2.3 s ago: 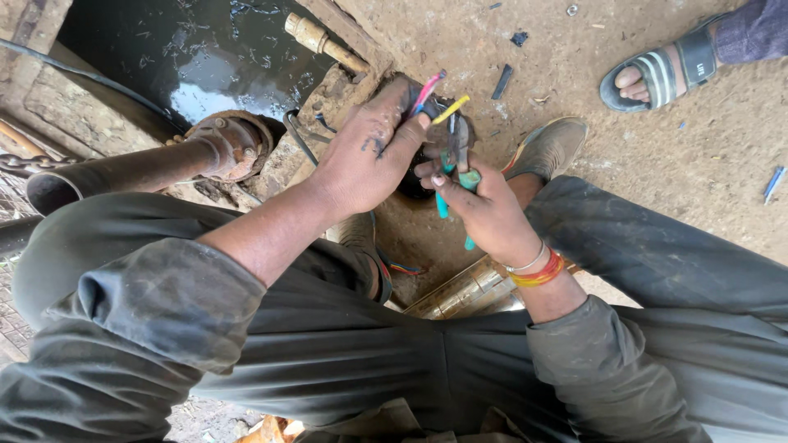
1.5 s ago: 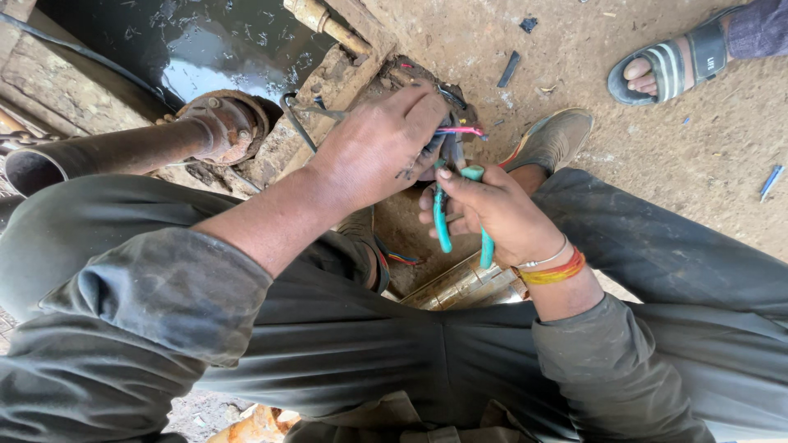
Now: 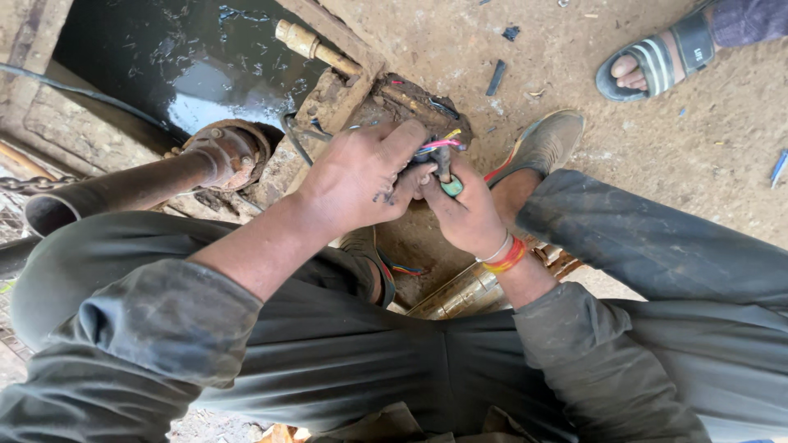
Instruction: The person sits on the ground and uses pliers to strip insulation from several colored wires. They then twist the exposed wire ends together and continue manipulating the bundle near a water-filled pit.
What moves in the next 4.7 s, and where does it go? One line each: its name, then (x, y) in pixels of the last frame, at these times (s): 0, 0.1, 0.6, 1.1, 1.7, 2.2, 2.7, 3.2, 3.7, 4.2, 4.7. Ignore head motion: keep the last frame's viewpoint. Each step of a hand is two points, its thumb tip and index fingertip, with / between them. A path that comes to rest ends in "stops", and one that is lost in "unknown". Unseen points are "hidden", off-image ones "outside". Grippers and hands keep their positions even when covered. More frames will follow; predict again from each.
teal-handled pliers: (447, 176) (446, 175) (470, 153) (449, 160) (437, 165) (443, 167) (443, 144) (448, 158) (451, 188) (455, 163) (454, 177)
black cable with pink, yellow and blue wires: (430, 146) (430, 147) (393, 109) (418, 122) (413, 139) (418, 157) (426, 167) (423, 173) (425, 173) (422, 191) (434, 144)
left hand: (422, 168)/(412, 143) (418, 171)/(411, 146) (412, 138)/(382, 111) (405, 127)/(404, 120) (402, 149)/(394, 130) (412, 160)/(401, 141) (422, 169)/(425, 160) (420, 170)/(419, 166) (403, 165)/(402, 159) (424, 187)/(421, 184) (433, 163)/(426, 137)
right hand: (424, 181)/(419, 170) (422, 183)/(415, 176) (459, 145)/(445, 135) (434, 165)/(422, 153) (415, 180)/(418, 173) (431, 175)/(434, 156) (419, 147)/(438, 111) (434, 155)/(443, 130) (429, 182)/(432, 174) (434, 159)/(452, 133) (434, 174)/(429, 177)

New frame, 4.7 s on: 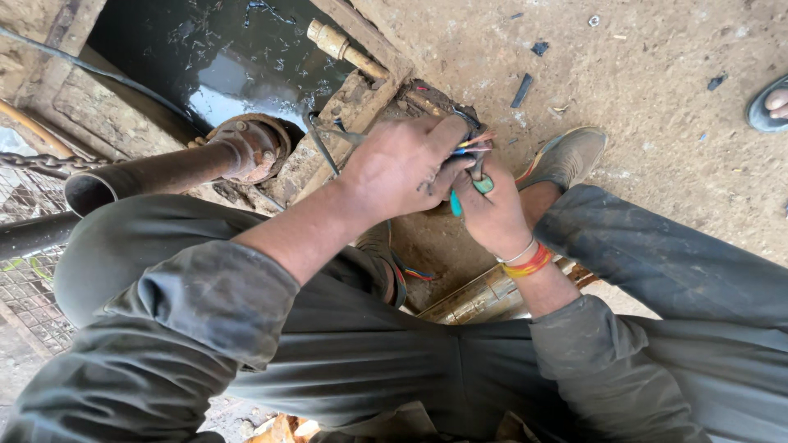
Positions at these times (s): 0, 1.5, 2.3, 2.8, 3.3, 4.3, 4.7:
teal-handled pliers: (475, 181) (489, 167) (486, 166) (474, 172) (463, 158) (464, 138) (457, 149)
black cable with pink, yellow and blue wires: (463, 146) (438, 142) (442, 155) (442, 153) (435, 109) (439, 129) (435, 116)
left hand: (460, 164)/(456, 138) (453, 153)/(454, 136) (462, 162)/(467, 142) (437, 168)/(452, 151) (437, 128)/(446, 108) (438, 141)/(436, 147) (439, 134)/(430, 134)
right hand: (456, 177)/(450, 179) (469, 164)/(478, 136) (470, 161)/(482, 142) (447, 162)/(446, 175) (445, 173)/(441, 157) (461, 131)/(470, 103) (443, 144)/(454, 131)

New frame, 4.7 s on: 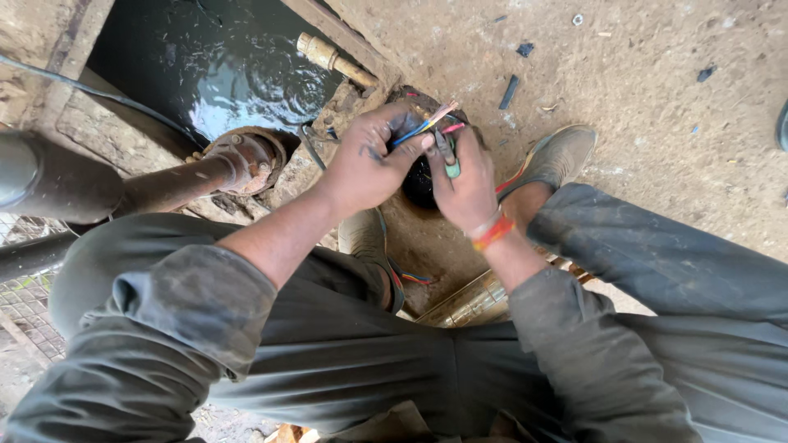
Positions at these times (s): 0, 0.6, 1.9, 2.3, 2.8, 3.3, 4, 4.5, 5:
teal-handled pliers: (448, 156) (482, 143) (519, 153) (578, 135) (599, 137) (620, 138) stops
black cable with pink, yellow and blue wires: (425, 126) (452, 117) (402, 101) (419, 91) (431, 89) (426, 74) (361, 44) (421, 52) (456, 20)
cable with red, yellow and blue wires: (414, 279) (414, 279) (414, 279) (414, 279) (414, 279) (414, 279) (414, 279) (441, 254) (410, 162)
left hand: (429, 142)/(421, 143) (455, 135)/(449, 128) (428, 117)/(392, 129) (409, 111)/(413, 115) (431, 106)/(426, 98) (428, 88)/(411, 83) (379, 32)/(368, 32) (438, 254)/(431, 237) (409, 166)/(412, 170)
right hand: (435, 152)/(446, 140) (451, 152)/(459, 140) (515, 136)/(506, 128) (574, 123)/(578, 124) (559, 103)/(578, 75) (414, 113)/(398, 104) (395, 30)/(382, 44) (430, 21)/(421, 40) (451, 26)/(434, 46)

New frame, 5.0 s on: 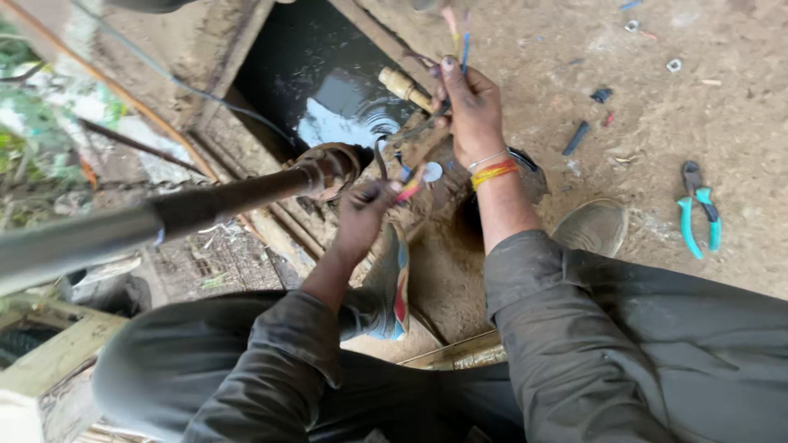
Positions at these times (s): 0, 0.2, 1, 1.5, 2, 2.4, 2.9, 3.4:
black cable with pink, yellow and blue wires: (456, 59) (423, 94) (364, 131) (373, 138) (397, 138) (406, 145) (384, 158) (391, 150)
cable with red, yellow and blue wires: (404, 188) (382, 198) (338, 169) (338, 177) (361, 181) (371, 184) (363, 192) (365, 178)
left hand: (400, 192)/(405, 196) (372, 186)/(385, 194) (344, 167)/(345, 160) (337, 150)/(339, 147) (311, 162)/(348, 147) (331, 178)/(343, 162) (327, 179)/(336, 167) (326, 176)/(340, 153)
right hand: (447, 65)/(434, 81) (410, 109)/(405, 123) (347, 148)/(337, 144) (351, 151)/(349, 153) (378, 156)/(374, 157) (383, 167)/(382, 168) (365, 179)/(364, 176) (365, 177)/(364, 167)

